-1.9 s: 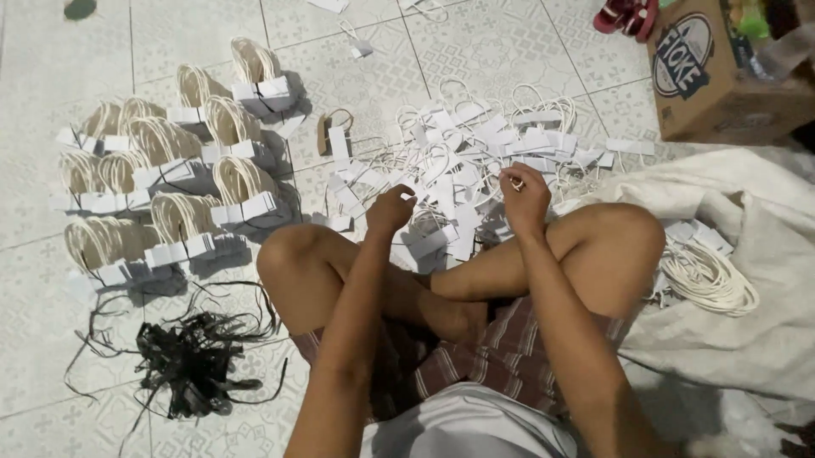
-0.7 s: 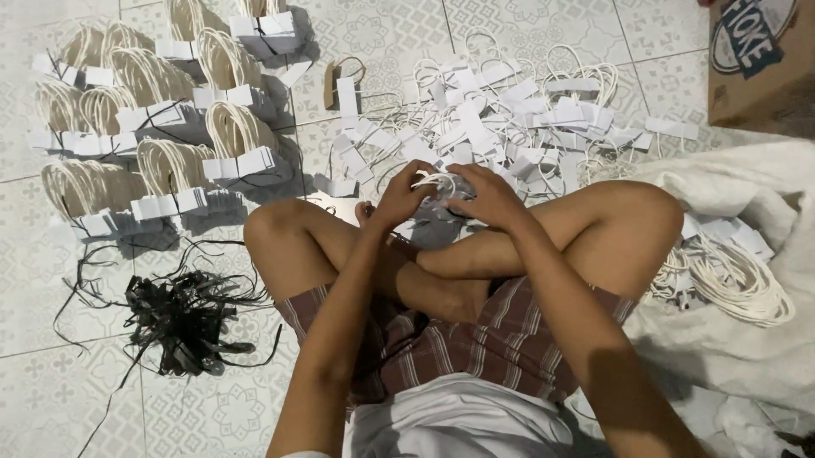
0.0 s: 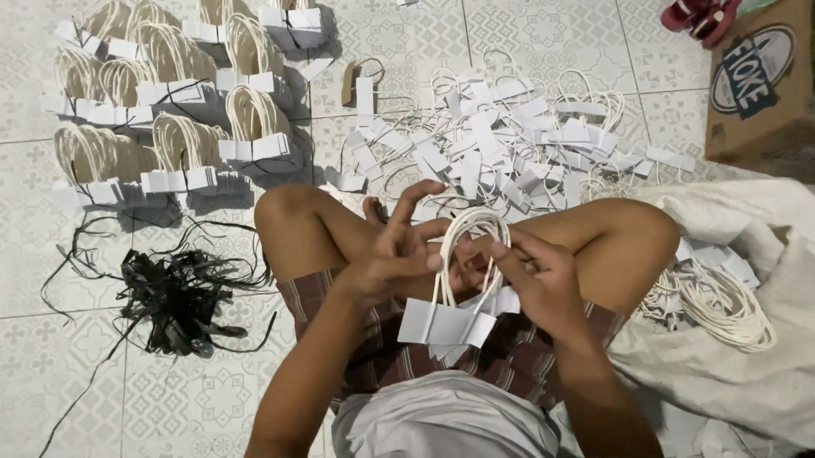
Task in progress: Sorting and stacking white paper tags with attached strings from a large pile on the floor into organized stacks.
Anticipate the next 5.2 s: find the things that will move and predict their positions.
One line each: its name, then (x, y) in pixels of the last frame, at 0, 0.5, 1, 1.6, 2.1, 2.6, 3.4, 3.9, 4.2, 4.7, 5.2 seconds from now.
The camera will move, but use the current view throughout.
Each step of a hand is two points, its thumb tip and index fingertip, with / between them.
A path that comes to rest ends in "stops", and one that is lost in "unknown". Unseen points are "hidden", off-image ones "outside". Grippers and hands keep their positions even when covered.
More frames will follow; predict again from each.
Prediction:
bunch of white paper tags with string loops: (461, 286) (463, 299) (466, 294) (476, 293) (472, 275) (479, 309) (474, 290) (474, 300) (464, 242) (420, 189) (432, 202)
left hand: (438, 257)/(441, 185) (435, 275)/(435, 219) (433, 265)/(448, 225) (421, 242)/(422, 231) (456, 249)/(449, 234) (456, 286)/(468, 285) (459, 267)/(447, 302) (469, 283)/(448, 317) (461, 220)/(452, 240) (409, 149)/(409, 169) (427, 165)/(426, 188)
right hand: (494, 248)/(488, 230) (499, 270)/(494, 228) (499, 285)/(495, 262) (502, 292)/(499, 277) (477, 286)/(481, 269) (522, 279)/(501, 280) (509, 275)/(497, 257) (501, 271)/(486, 252) (480, 223)/(477, 213) (493, 170)/(495, 164) (467, 209)/(474, 180)

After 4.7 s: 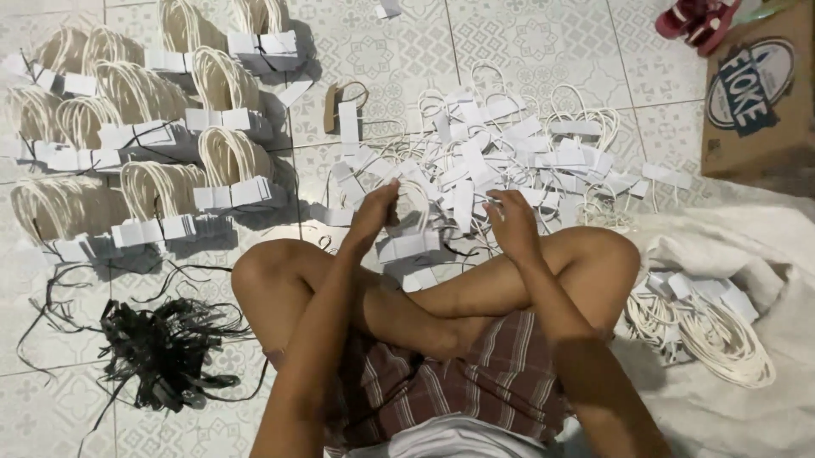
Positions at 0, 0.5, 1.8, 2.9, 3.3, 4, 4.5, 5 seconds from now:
bunch of white paper tags with string loops: (409, 226) (422, 232) (420, 211) (423, 222) (429, 223) (435, 231) (437, 237) (442, 236)
white paper tag with string loop: (462, 207) (462, 207) (442, 186) (450, 205) (452, 203) hidden hidden hidden
left hand: (395, 182)/(396, 202) (415, 191)/(415, 213) (435, 184)/(414, 190) (441, 211)/(433, 217) (434, 200)/(434, 204) (435, 213)/(438, 218) (439, 210)/(429, 243) (434, 208)/(432, 226)
right hand: (486, 205)/(487, 196) (458, 239)/(465, 206) (472, 208)/(485, 205) (461, 216)/(464, 215) (464, 211)/(467, 199) (443, 230)/(451, 214) (453, 220)/(444, 204) (451, 230)/(455, 228)

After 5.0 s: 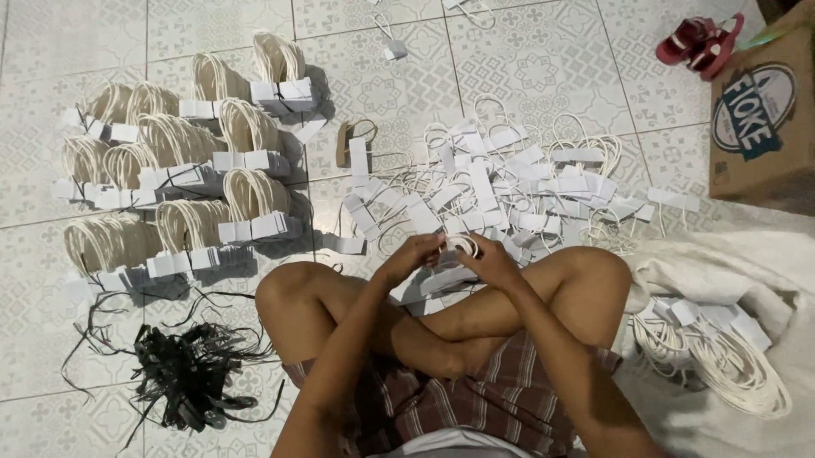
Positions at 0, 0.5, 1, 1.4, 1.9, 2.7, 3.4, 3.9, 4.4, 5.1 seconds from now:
bunch of white paper tags with string loops: (451, 262) (444, 267) (451, 261) (451, 259) (454, 253) (463, 247) (447, 240) (438, 236) (434, 232) (433, 224)
left hand: (442, 236)/(441, 253) (447, 251)/(451, 236) (435, 255)/(452, 223) (435, 247)/(448, 225) (434, 254)/(444, 233) (451, 242)/(445, 228) (427, 214)/(436, 207) (427, 212)/(422, 205) (425, 207)/(430, 204) (426, 206)/(425, 196)
right hand: (460, 256)/(464, 253) (459, 255)/(462, 239) (457, 241)/(462, 248) (447, 258)/(462, 250) (470, 244)/(469, 238) (476, 235)/(476, 239) (466, 240)/(486, 208) (462, 244)/(463, 227) (433, 272)/(435, 237) (439, 260)/(430, 237)

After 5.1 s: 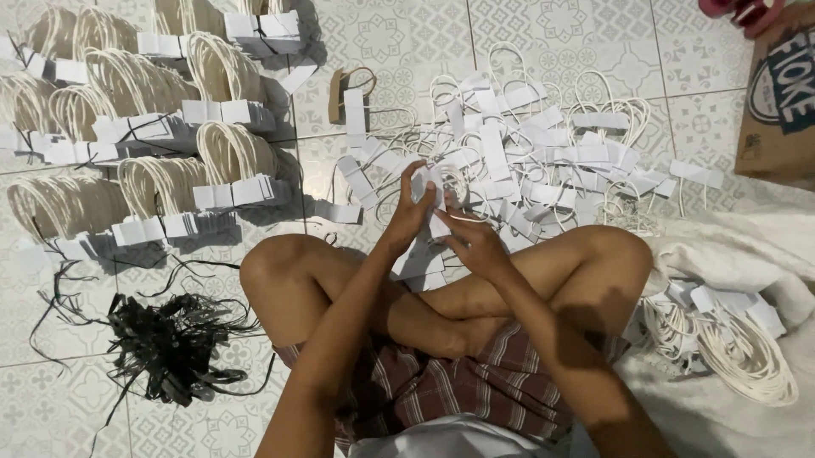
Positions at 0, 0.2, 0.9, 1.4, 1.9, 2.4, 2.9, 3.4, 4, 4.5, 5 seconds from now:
bunch of white paper tags with string loops: (442, 197) (441, 199) (437, 203) (433, 208) (436, 203) (447, 218) (444, 229) (427, 229) (378, 188) (381, 182) (377, 177)
left hand: (437, 178)/(435, 164) (420, 174)/(440, 164) (417, 171)/(431, 171) (419, 169)/(425, 172) (409, 164)/(425, 167) (446, 185)/(452, 182) (451, 228)/(436, 172) (406, 190)/(421, 180) (354, 158)/(362, 155) (354, 150)/(368, 156) (336, 142)/(364, 159)
right hand: (446, 237)/(437, 211) (456, 230)/(441, 212) (459, 225)/(444, 218) (431, 240)/(438, 219) (446, 230)/(441, 223) (444, 249)/(460, 219) (441, 263)/(452, 238) (424, 266)/(431, 226) (428, 227)/(427, 196) (456, 209)/(451, 197) (461, 189)/(459, 189)

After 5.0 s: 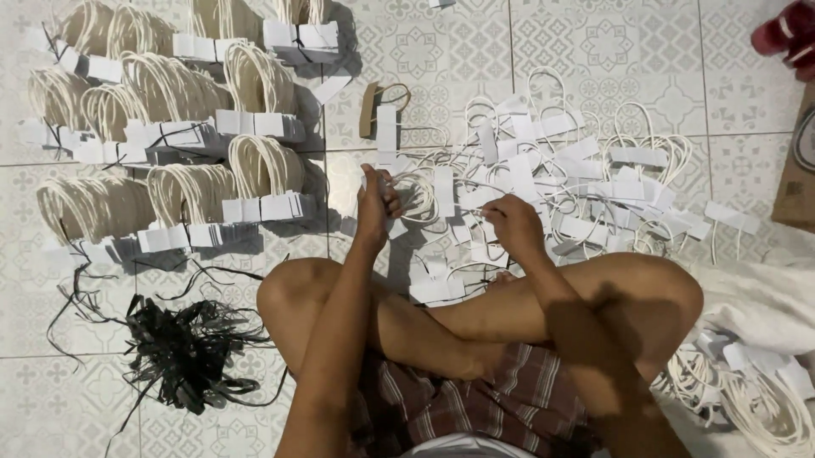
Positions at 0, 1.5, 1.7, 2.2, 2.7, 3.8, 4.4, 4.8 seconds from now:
bunch of white paper tags with string loops: (401, 200) (443, 240) (439, 223) (401, 199) (400, 199) (420, 197) (431, 207) (423, 207)
white paper tag with string loop: (479, 197) (479, 197) (479, 197) (479, 197) (492, 206) (447, 218) (462, 216) (459, 217)
left hand: (360, 162)/(388, 179) (461, 219)/(466, 224) (433, 190)/(439, 195) (383, 167)/(393, 167) (389, 169)/(396, 171) (436, 190)/(424, 179) (451, 211)/(437, 192) (435, 208)/(422, 193)
right hand: (486, 215)/(484, 213) (471, 222)/(477, 230) (466, 219)/(473, 205) (487, 222)/(493, 191) (479, 195)/(480, 195) (465, 241)/(454, 219) (476, 211)/(476, 211) (471, 215)/(472, 217)

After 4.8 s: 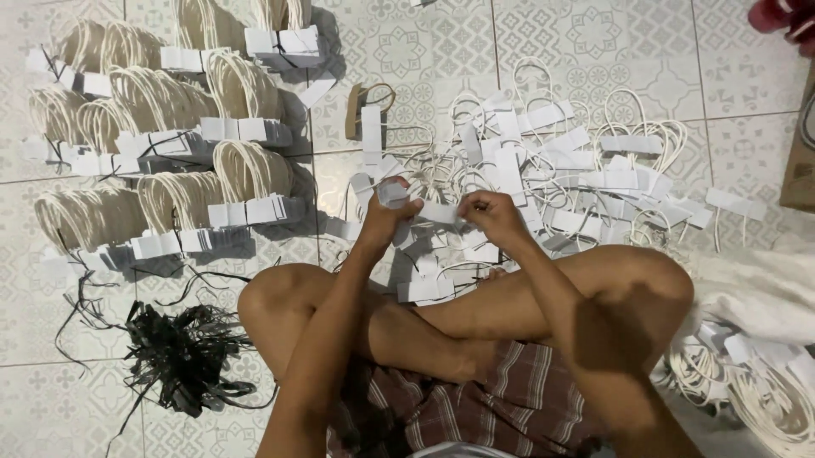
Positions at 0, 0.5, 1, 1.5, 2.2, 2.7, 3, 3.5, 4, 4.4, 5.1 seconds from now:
bunch of white paper tags with string loops: (407, 201) (414, 230) (424, 218) (431, 227) (424, 223) (391, 191) (400, 192) (409, 187) (420, 202) (421, 210) (435, 226)
white paper tag with string loop: (439, 211) (437, 225) (422, 213) hidden hidden hidden hidden hidden hidden hidden hidden
white paper tag with string loop: hidden hidden hidden hidden hidden (477, 194) (477, 194) (480, 207) (462, 219) (455, 219) hidden
left hand: (420, 202)/(407, 187) (409, 195)/(418, 204) (438, 217)/(425, 185) (428, 209)/(432, 200) (412, 194)/(420, 199) (372, 162)/(379, 181) (385, 163)/(393, 179) (404, 170)/(408, 178) (412, 177)/(427, 190) (412, 177)/(433, 189) (439, 212)/(441, 199)
right hand: (457, 208)/(458, 210) (454, 219)/(455, 210) (449, 213)/(449, 191) (449, 223)/(446, 197) (448, 222)/(456, 210) (467, 211)/(485, 191) (485, 211)/(492, 198) (482, 191)/(485, 179) (477, 202)/(464, 179) (471, 197)/(464, 197) (450, 229)/(448, 188)

